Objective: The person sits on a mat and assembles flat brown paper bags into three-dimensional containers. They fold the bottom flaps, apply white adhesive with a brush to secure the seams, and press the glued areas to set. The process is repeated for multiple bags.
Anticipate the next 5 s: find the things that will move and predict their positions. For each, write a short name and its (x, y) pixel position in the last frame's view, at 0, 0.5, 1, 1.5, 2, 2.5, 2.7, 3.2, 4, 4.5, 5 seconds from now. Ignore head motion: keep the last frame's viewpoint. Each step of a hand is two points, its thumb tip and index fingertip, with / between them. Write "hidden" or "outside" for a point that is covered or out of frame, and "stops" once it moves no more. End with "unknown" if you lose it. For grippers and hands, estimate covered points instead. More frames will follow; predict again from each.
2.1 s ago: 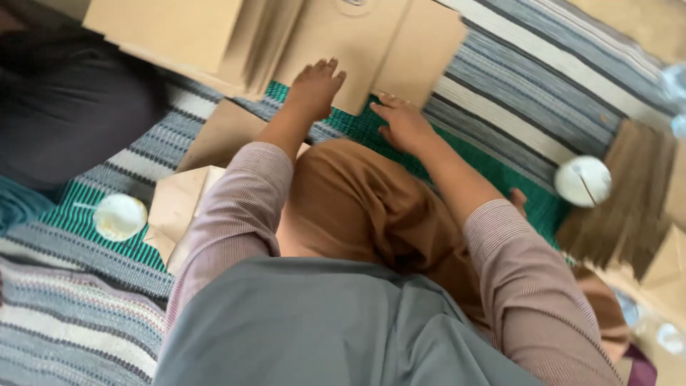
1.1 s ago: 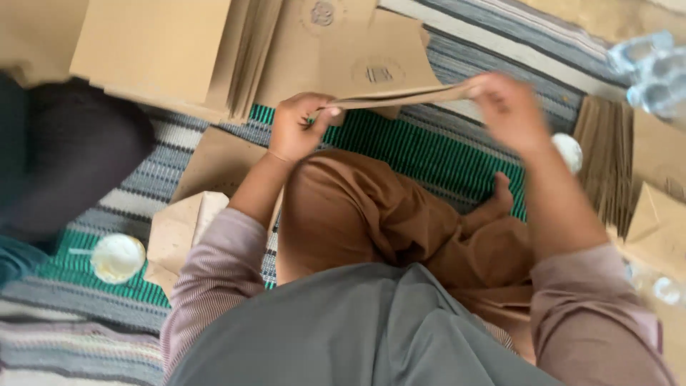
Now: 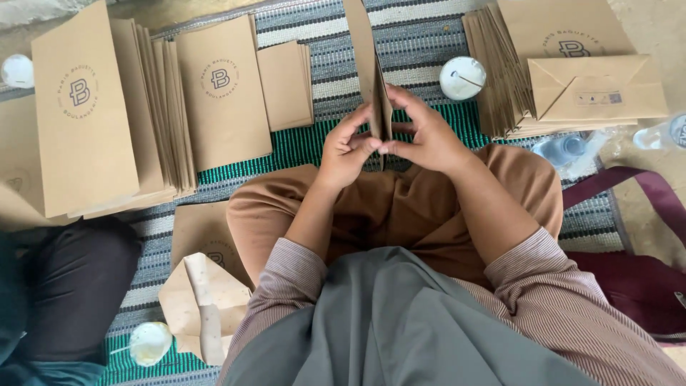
brown paper bag with printed logo: (372, 75) (367, 107) (377, 115) (374, 100) (375, 95) (367, 104) (358, 102) (384, 109) (348, 116) stops
left hand: (380, 140)/(373, 106) (334, 126)/(336, 110) (348, 131)/(331, 109) (342, 130)/(342, 114) (414, 178)/(408, 144) (414, 153)/(405, 137) (423, 153)/(412, 137) (378, 167)/(372, 129) (371, 170)/(360, 114) (364, 161)/(353, 122) (355, 150)/(342, 110)
right hand: (378, 148)/(384, 86) (388, 155)/(390, 94) (385, 73)/(397, 88) (393, 68)/(401, 91) (314, 107)/(340, 106) (303, 100)/(336, 113) (306, 98)/(344, 143) (324, 80)/(347, 85) (383, 173)/(374, 126) unknown

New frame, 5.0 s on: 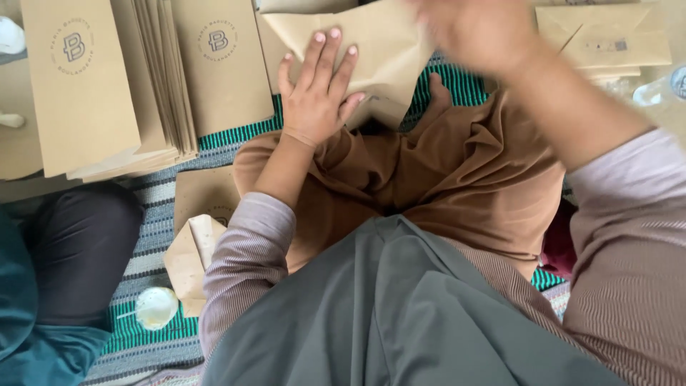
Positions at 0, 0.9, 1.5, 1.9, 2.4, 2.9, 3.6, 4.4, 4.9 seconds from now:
brown paper bag with printed logo: (359, 54) (360, 53) (355, 48) (359, 52) (363, 55) (368, 57) (365, 57) (358, 55) (348, 36)
left hand: (366, 90)/(353, 47) (362, 90)/(344, 51) (358, 88)/(336, 48) (352, 84)/(335, 51) (359, 85)/(347, 61) (359, 86)/(354, 69) (368, 83)/(370, 81) (321, 61)/(330, 50) (380, 66)/(352, 26)
right hand: (425, 14)/(436, 24) (375, 103)/(377, 31) (387, 70)/(397, 21) (384, 72)/(386, 31) (399, 68)/(393, 58) (394, 76)/(392, 56) (367, 73)/(368, 76) unknown

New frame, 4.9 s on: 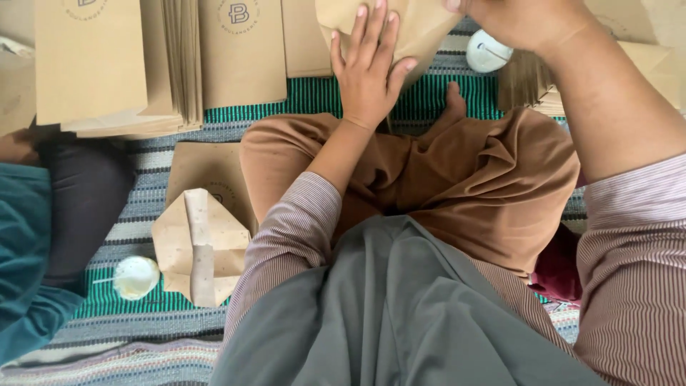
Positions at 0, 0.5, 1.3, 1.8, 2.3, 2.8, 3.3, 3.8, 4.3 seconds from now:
brown paper bag with printed logo: (388, 27) (397, 25) (392, 32) (394, 35) (439, 59) (465, 68) (461, 64) (457, 62) (452, 68)
left hand: (415, 62)/(394, 17) (412, 62)/(407, 28) (403, 73)/(406, 55) (413, 76)/(413, 60) (449, 114)/(446, 109) (420, 63)/(381, 10) (409, 73)/(398, 34) (407, 76)/(402, 40) (413, 78)/(397, 42)

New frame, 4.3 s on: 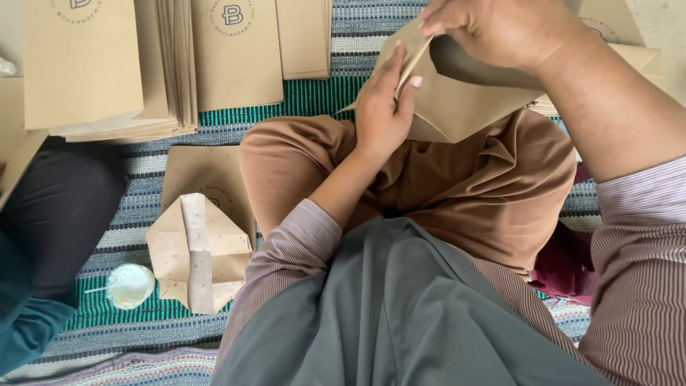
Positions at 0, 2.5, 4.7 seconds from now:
brown paper bag with printed logo: (456, 70) hidden (446, 38)
left hand: (417, 80)/(399, 44) (319, 11)/outside (422, 92)/(442, 75)

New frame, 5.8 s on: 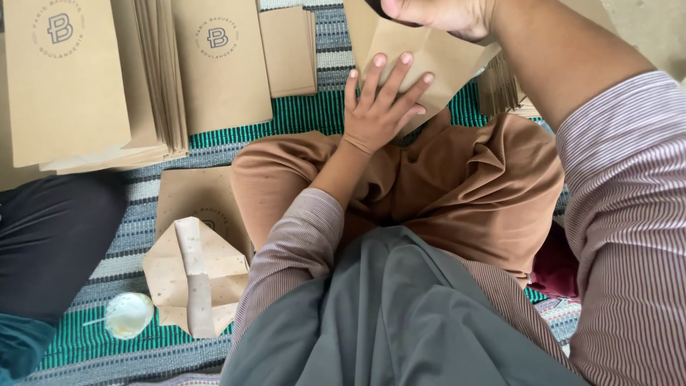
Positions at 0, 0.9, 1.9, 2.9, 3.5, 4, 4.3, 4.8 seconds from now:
brown paper bag with printed logo: (418, 51) (378, 51) (393, 57) (399, 58) (385, 47) (369, 34) stops
left hand: (430, 109)/(429, 76) (391, 96)/(385, 43) (383, 92)/(375, 58) (399, 87)/(391, 82) (361, 71)/(370, 35) (397, 73)/(385, 42) (395, 73)/(395, 53) (396, 77)/(394, 63)
right hand: (386, 7)/(378, 44) (417, 76)/(414, 24) (416, 93)/(411, 64) (405, 105)/(400, 64) unknown

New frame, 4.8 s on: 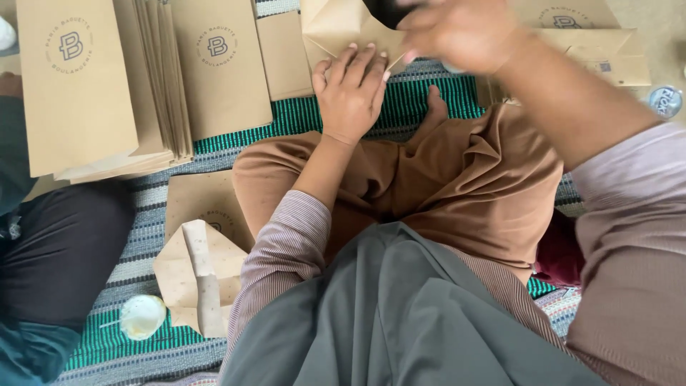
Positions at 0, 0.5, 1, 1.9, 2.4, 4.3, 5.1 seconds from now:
brown paper bag with printed logo: (359, 30) (379, 34) (442, 76) (442, 81) (436, 80) (352, 53) (384, 46)
left hand: (384, 73)/(382, 59) (394, 94)/(389, 79) (434, 153)/(422, 115) (391, 89)/(373, 54) (388, 90)/(381, 65) (303, 73)/(319, 66) (341, 65)/(282, 29)
right hand: (412, 54)/(406, 39) (426, 8)/(425, 18) (397, 29)/(392, 21) (391, 38)/(374, 28) (386, 32)/(392, 44) outside (446, 9)/outside

